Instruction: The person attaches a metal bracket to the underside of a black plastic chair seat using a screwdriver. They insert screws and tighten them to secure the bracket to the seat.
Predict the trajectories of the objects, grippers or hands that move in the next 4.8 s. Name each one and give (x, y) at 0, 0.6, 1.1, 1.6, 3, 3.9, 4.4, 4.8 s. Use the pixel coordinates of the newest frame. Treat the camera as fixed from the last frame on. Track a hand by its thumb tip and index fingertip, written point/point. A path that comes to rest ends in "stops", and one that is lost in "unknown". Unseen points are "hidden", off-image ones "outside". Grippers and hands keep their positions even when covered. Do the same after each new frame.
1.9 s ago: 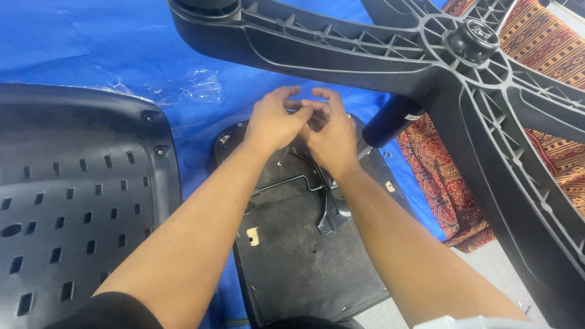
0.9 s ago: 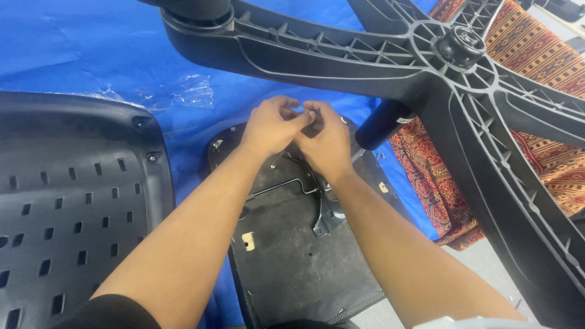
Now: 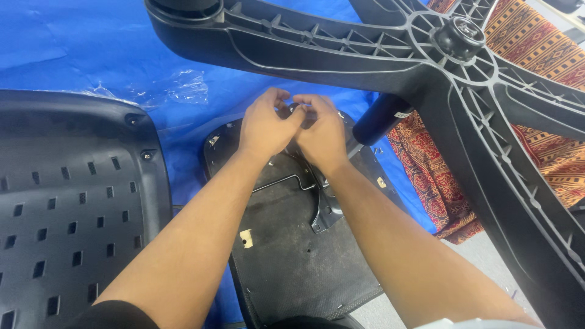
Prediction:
black-handled screwdriver: (300, 113) (297, 113) (295, 115) (298, 116) (298, 113) (298, 115) (287, 113) (292, 113)
left hand: (302, 109)/(286, 96) (302, 106)/(293, 86) (305, 118)/(289, 89) (300, 109)/(284, 84) (299, 112)/(287, 90) (299, 113)/(285, 84) (300, 115)/(287, 88) (303, 113)/(288, 111)
right hand: (290, 119)/(296, 100) (294, 113)/(301, 84) (294, 125)/(289, 102) (288, 122)/(295, 98) (291, 116)/(297, 98) (287, 119)/(293, 97) (292, 122)/(290, 103) (287, 121)/(302, 95)

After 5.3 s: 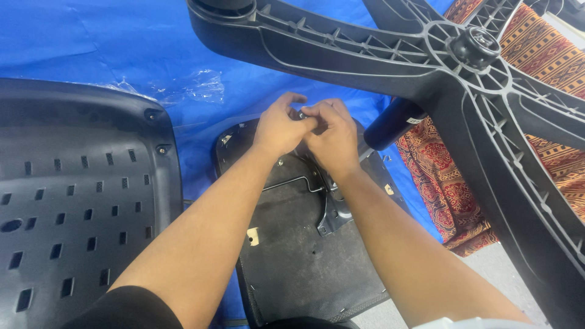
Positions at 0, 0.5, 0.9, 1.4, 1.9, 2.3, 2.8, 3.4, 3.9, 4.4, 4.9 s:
left hand: (316, 121)/(302, 106) (318, 118)/(301, 113) (314, 117)/(296, 119) (311, 110)/(299, 105) (306, 110)/(302, 102) (307, 108)/(297, 91) (306, 109)/(297, 91) (311, 108)/(300, 92) (307, 108)/(309, 100) (310, 118)/(308, 104) (312, 115)/(297, 112)
right hand: (301, 127)/(305, 111) (304, 121)/(311, 104) (299, 119)/(308, 108) (294, 119)/(303, 105) (289, 127)/(309, 109) (293, 125)/(310, 107) (294, 122)/(304, 111) (295, 118)/(308, 111) (296, 117)/(305, 103) (299, 121)/(303, 105) (300, 121)/(304, 103)

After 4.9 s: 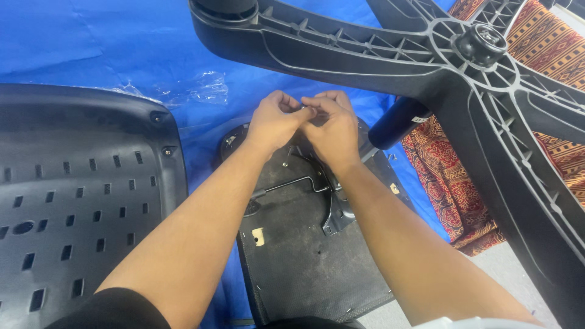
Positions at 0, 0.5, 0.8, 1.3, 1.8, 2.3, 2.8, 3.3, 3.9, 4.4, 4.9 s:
left hand: (313, 112)/(298, 109) (305, 109)/(297, 87) (309, 115)/(297, 88) (311, 112)/(295, 85) (315, 116)/(305, 93) (314, 119)/(302, 94) (312, 116)/(309, 99) (319, 119)/(307, 99) (317, 117)/(305, 96) stops

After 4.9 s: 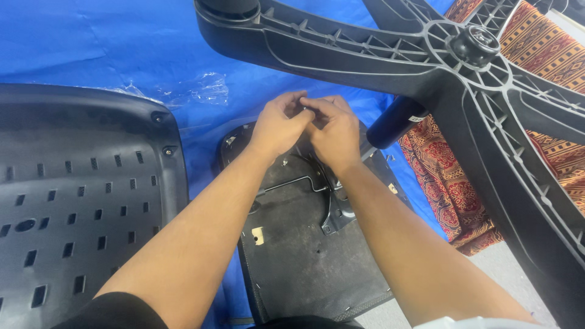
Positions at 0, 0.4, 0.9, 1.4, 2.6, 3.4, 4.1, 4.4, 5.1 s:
black-handled screwdriver: (310, 114) (310, 115) (310, 115) (316, 128) (326, 130) (328, 126) (321, 143) (316, 166) (343, 179)
small silver screw: (285, 163) (285, 163) (285, 163) (281, 152) hidden hidden hidden hidden hidden
left hand: (313, 113)/(305, 92) (313, 114)/(310, 105) (281, 140)/(283, 133) (278, 162)/(288, 154) (288, 149)/(279, 154) (284, 146)/(280, 150) (292, 143)/(293, 160) (301, 152)/(301, 171) (310, 198)/(294, 180)
right hand: (304, 120)/(303, 100) (301, 123)/(307, 100) (303, 119)/(308, 96) (315, 123)/(329, 94) (312, 134)/(326, 116) (313, 129)/(328, 112) (312, 149)/(315, 138) (303, 175)/(311, 164) (333, 188)/(337, 180)

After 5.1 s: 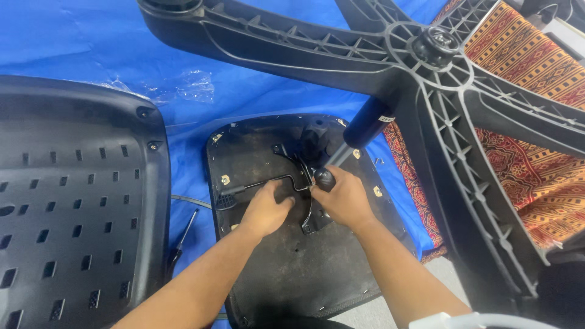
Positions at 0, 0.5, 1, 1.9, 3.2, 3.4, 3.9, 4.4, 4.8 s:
black-handled screwdriver: (324, 180) (341, 195) (341, 197) (340, 201) (349, 197) (349, 198) (347, 200) (346, 203) (347, 205)
black five-star chair base: (431, 56) (431, 56) (431, 56) (417, 70) (336, 64) (335, 66) (334, 72) (327, 75) (328, 74)
black metal seat bracket with lever: (311, 201) (327, 197) (320, 197) (310, 198) (305, 202) (305, 204) stops
left hand: (292, 199)/(278, 181) (305, 220)/(289, 198) (330, 163)/(322, 147) (375, 195)/(349, 154) (293, 219)/(289, 216) (293, 220)/(289, 217) (294, 223)/(290, 222) (294, 226)/(290, 224) (296, 230)/(291, 227)
right hand: (314, 189)/(318, 181) (336, 209)/(338, 204) (335, 206)/(337, 198) (338, 213)/(339, 205) (341, 208)/(342, 203) (341, 208)/(342, 205) (343, 212)/(342, 206) stops

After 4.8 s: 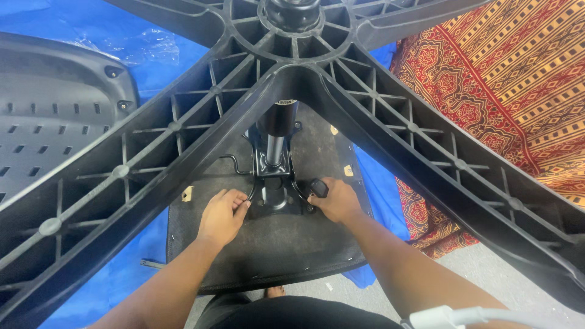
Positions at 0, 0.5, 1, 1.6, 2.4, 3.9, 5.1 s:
black-handled screwdriver: (320, 189) (326, 187) (324, 189) (325, 188) (313, 197) (305, 205) (304, 203)
black five-star chair base: (292, 26) (290, 16) (290, 19) (288, 19) (284, 24) (303, 30) (290, 30)
left hand: (247, 205)/(244, 201) (242, 203)/(240, 201) (242, 204)/(239, 204) (254, 206)/(248, 190) (289, 218)/(292, 200) (247, 198)/(244, 192) (247, 198)/(244, 193)
right hand: (311, 201)/(317, 191) (314, 199)/(318, 193) (312, 202)/(319, 198) (313, 198)/(321, 193) (306, 207)/(312, 192) (303, 213)/(302, 199) (302, 211)/(304, 198)

